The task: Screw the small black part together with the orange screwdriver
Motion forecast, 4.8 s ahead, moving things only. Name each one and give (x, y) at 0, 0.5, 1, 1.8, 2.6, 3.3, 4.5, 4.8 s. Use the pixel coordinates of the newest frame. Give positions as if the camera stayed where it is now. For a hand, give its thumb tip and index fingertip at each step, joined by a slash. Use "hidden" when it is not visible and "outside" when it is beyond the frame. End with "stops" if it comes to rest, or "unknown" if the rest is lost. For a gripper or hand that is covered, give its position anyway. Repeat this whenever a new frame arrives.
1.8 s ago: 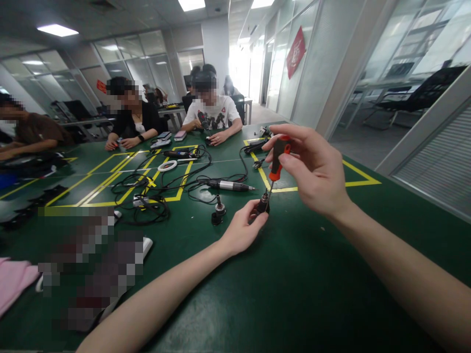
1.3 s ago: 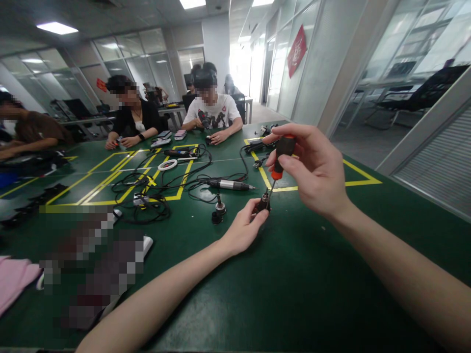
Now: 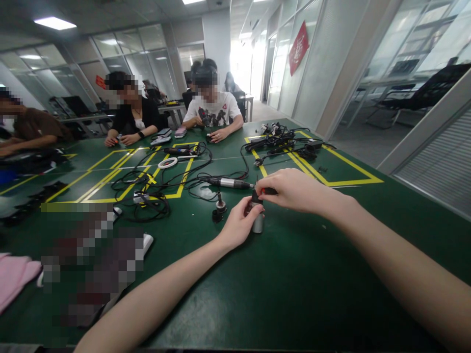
orange and black screwdriver: (268, 192) (265, 195) (261, 196) hidden hidden hidden (268, 212) (301, 166)
silver cylindrical motor with shaft: (258, 221) (255, 222) (253, 221) (247, 222) (248, 217) (247, 220) (248, 203) (254, 202)
left hand: (264, 204)/(262, 202) (263, 201)/(261, 204) (261, 198)/(258, 205) (250, 197)/(253, 209) (250, 195)/(250, 210) (250, 195)/(251, 207) (255, 201)/(248, 193) (260, 206)/(253, 193)
right hand: (261, 195)/(261, 199) (258, 196)/(259, 199) (256, 196)/(257, 197) (254, 198)/(252, 201) (253, 197)/(251, 197) (253, 194)/(252, 197) (266, 222)/(268, 227) (286, 162)/(285, 164)

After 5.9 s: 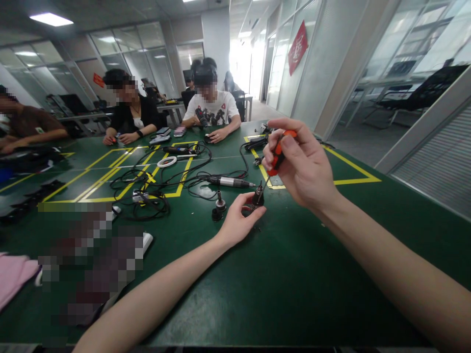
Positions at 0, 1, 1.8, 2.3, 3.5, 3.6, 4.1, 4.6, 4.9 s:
right hand: (280, 137)/(273, 127) (292, 126)/(277, 136) (292, 122)/(276, 141) (289, 123)/(271, 145) (306, 112)/(272, 155) (311, 111)/(273, 152) (291, 126)/(272, 154) (287, 123)/(270, 156) (290, 125)/(271, 156)

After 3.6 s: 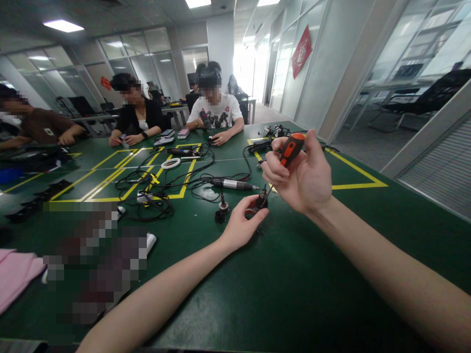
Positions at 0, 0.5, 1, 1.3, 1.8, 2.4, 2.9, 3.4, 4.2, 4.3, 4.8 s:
orange and black screwdriver: (288, 156) (280, 158) (280, 157) (280, 156) (282, 158) (282, 157) (281, 156) (275, 159) (273, 157) (278, 156) (279, 158)
right hand: (317, 116)/(278, 155) (297, 130)/(277, 158) (292, 128)/(275, 159) (296, 130)/(275, 160) (298, 131)/(278, 162) (300, 124)/(271, 163) (295, 129)/(275, 160) (284, 138)/(272, 160) (264, 173)/(262, 128) (262, 168)/(263, 135) (267, 161)/(259, 140)

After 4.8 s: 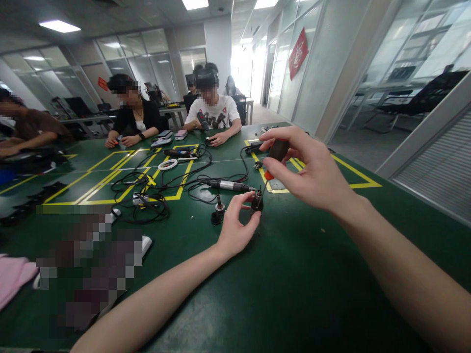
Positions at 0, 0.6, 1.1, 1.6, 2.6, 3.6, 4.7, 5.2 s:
orange and black screwdriver: (274, 160) (274, 160) (276, 163) (286, 162) (299, 149) (284, 161) (275, 168) (272, 172)
small black plastic housing: (257, 203) (257, 203) (257, 203) (258, 202) (257, 188) (235, 230) (241, 233) (236, 217)
left hand: (257, 213)/(256, 194) (258, 211)/(260, 197) (259, 209)/(259, 199) (260, 208)/(259, 198) (260, 195)/(258, 183) (235, 233)/(238, 227) (246, 239)/(251, 225) (240, 223)/(243, 215)
right hand: (262, 163)/(254, 142) (262, 165)/(253, 143) (267, 166)/(268, 149) (278, 149)/(277, 127) (280, 155)/(278, 145) (270, 168)/(257, 164) (266, 175)/(253, 172) (262, 179)/(250, 176)

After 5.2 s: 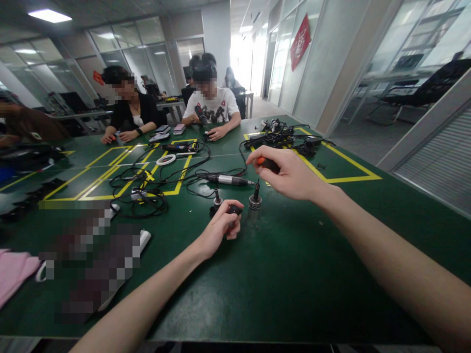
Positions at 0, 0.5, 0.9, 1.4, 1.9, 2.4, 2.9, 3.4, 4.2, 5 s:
orange and black screwdriver: (269, 165) (267, 167) (266, 169) (260, 177) (263, 182) (264, 181) (268, 193) (275, 189) (292, 179) (278, 182)
silver cylindrical motor with shaft: (255, 204) (255, 204) (255, 204) (254, 206) (254, 206) (255, 205) (257, 204) (256, 202) (255, 185) (255, 185)
small black plastic housing: (234, 211) (234, 215) (240, 224) (236, 221) (242, 214) (242, 213) (247, 203) (245, 205) (248, 187) (248, 187)
left hand: (238, 216)/(241, 209) (233, 221)/(240, 215) (241, 230)/(246, 221) (238, 227)/(240, 213) (237, 220)/(239, 207) (241, 224)/(244, 220) (250, 232)/(252, 221) (248, 231)/(251, 224) stops
right hand: (259, 172)/(248, 169) (258, 174)/(247, 171) (257, 175)/(246, 174) (248, 198)/(245, 185) (251, 198)/(256, 193) (254, 197)/(257, 190) (263, 219)/(246, 194) (253, 219)/(242, 205) (301, 181)/(258, 182) (271, 198)/(239, 191)

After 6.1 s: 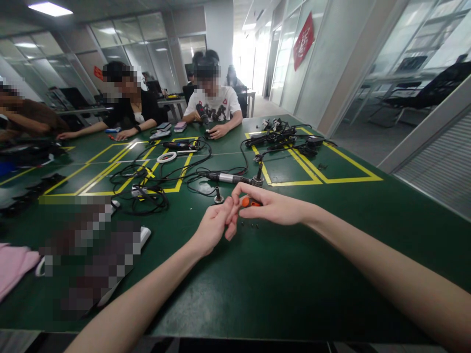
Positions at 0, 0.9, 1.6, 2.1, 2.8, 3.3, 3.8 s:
orange and black screwdriver: (251, 204) (249, 215) (246, 225) (271, 181) (249, 218) (250, 217) (248, 212)
left hand: (236, 196)/(233, 223) (233, 191)/(226, 218) (237, 193)/(222, 216) (232, 192)/(233, 189) (205, 182)/(206, 194) (207, 188)/(209, 197) (208, 188)/(210, 196)
right hand: (236, 217)/(235, 208) (242, 221)/(239, 217) (245, 227)/(243, 229) (251, 197)/(255, 196) (237, 224)/(235, 220) (234, 222)/(236, 221) (237, 212)/(240, 213)

